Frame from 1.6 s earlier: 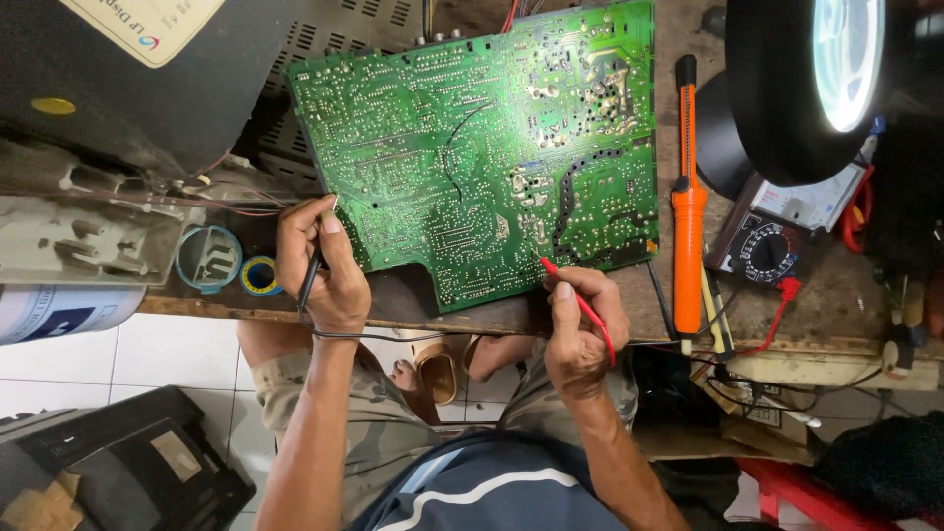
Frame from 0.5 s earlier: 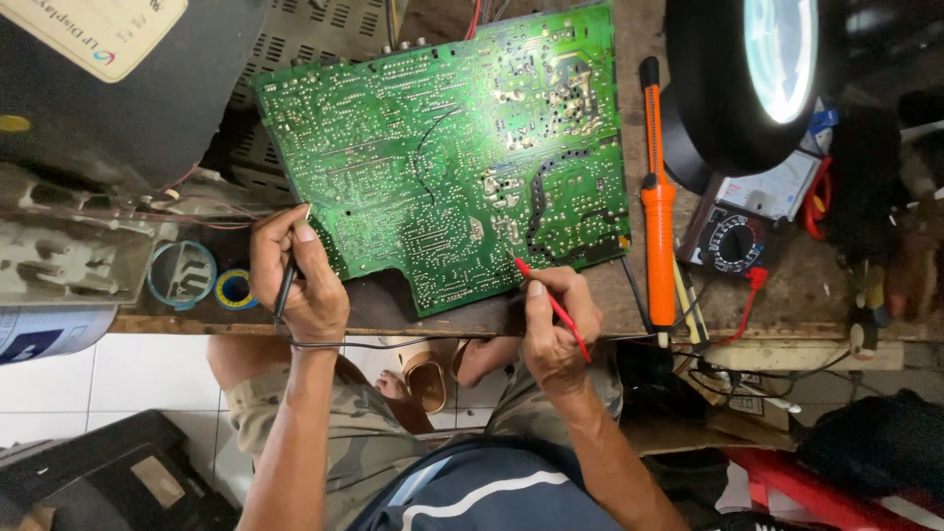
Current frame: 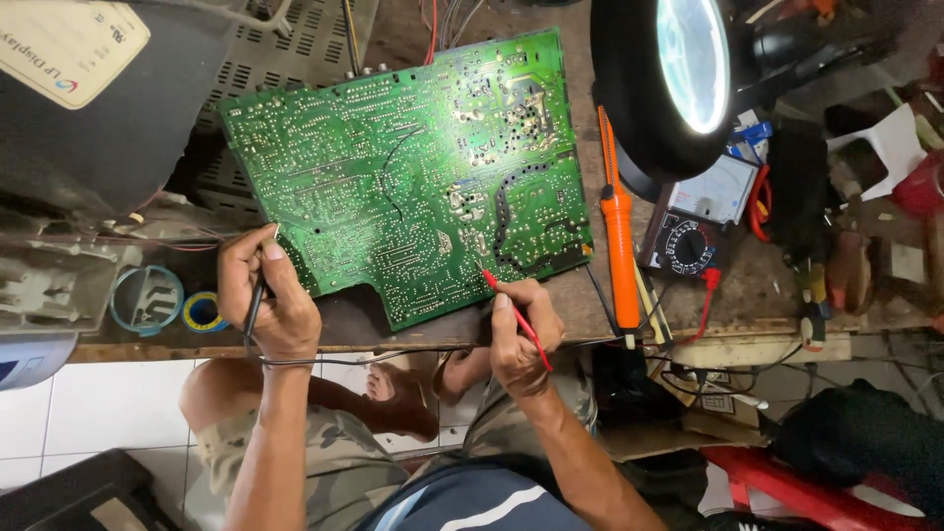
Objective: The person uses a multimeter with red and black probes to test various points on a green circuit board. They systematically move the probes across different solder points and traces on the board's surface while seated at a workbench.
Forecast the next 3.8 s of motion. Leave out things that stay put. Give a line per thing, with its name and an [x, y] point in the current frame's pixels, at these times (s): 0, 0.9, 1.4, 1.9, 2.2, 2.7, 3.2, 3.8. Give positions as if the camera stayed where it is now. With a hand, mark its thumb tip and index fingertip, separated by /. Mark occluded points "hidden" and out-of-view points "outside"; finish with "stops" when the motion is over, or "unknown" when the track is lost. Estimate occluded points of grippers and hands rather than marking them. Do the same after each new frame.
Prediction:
red multimeter probe: [510, 304] [506, 308] [501, 308] [488, 298] stops
right hand: [507, 293]/[498, 288] [502, 296]/[493, 291] [495, 295]/[488, 290] [476, 290]/[480, 288] [472, 284]/[475, 282] [475, 283]/[478, 281] [480, 285]/[484, 283] [482, 287]/[487, 285]

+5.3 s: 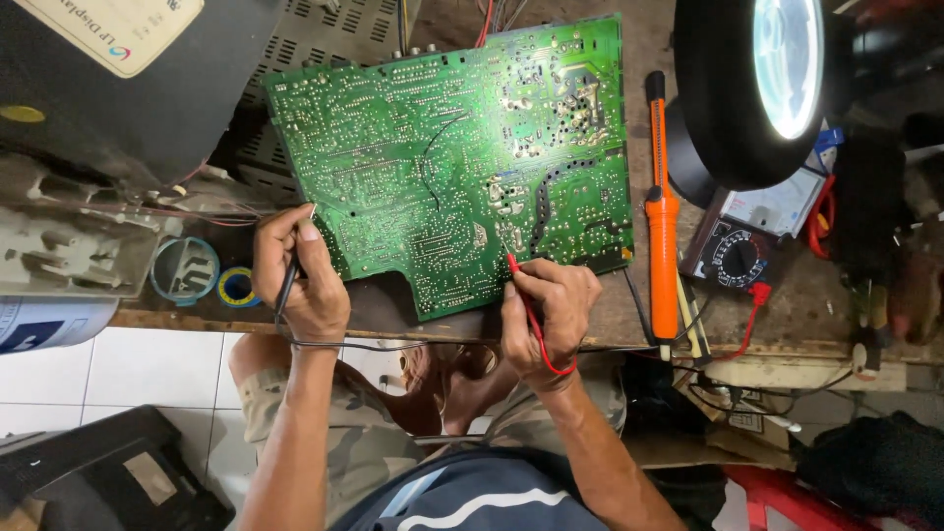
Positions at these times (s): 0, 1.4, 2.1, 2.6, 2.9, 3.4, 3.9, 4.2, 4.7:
red multimeter probe: [524, 291] [520, 281] [520, 278] [523, 277] [522, 275] [524, 278] [535, 274] [549, 296] [581, 312]
right hand: [512, 281]/[514, 279] [507, 267]/[508, 267] [507, 264]/[510, 265] [512, 264]/[512, 264] [511, 264]/[512, 265] [512, 271]/[517, 263] [517, 274]/[526, 252] [539, 293]/[536, 277] [569, 307]/[569, 293]

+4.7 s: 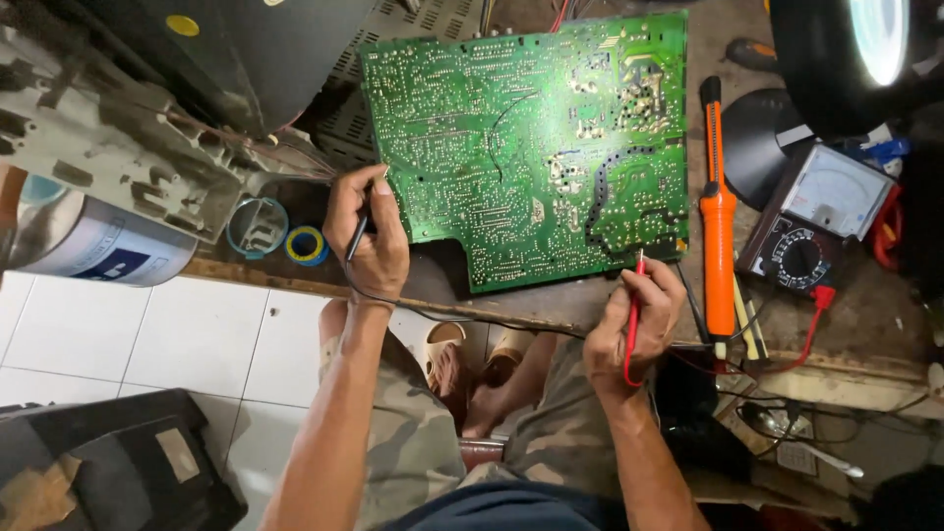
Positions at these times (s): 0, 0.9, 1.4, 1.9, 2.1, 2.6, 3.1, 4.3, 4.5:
red multimeter probe: [637, 295] [636, 301] [647, 309] [651, 312] [651, 310] [651, 302] [645, 308] stops
right hand: [624, 290]/[625, 276] [627, 291]/[626, 266] [640, 292]/[639, 268] [643, 297]/[640, 279] [644, 296]/[644, 280] [648, 292]/[647, 281] [635, 289]/[638, 283] stops

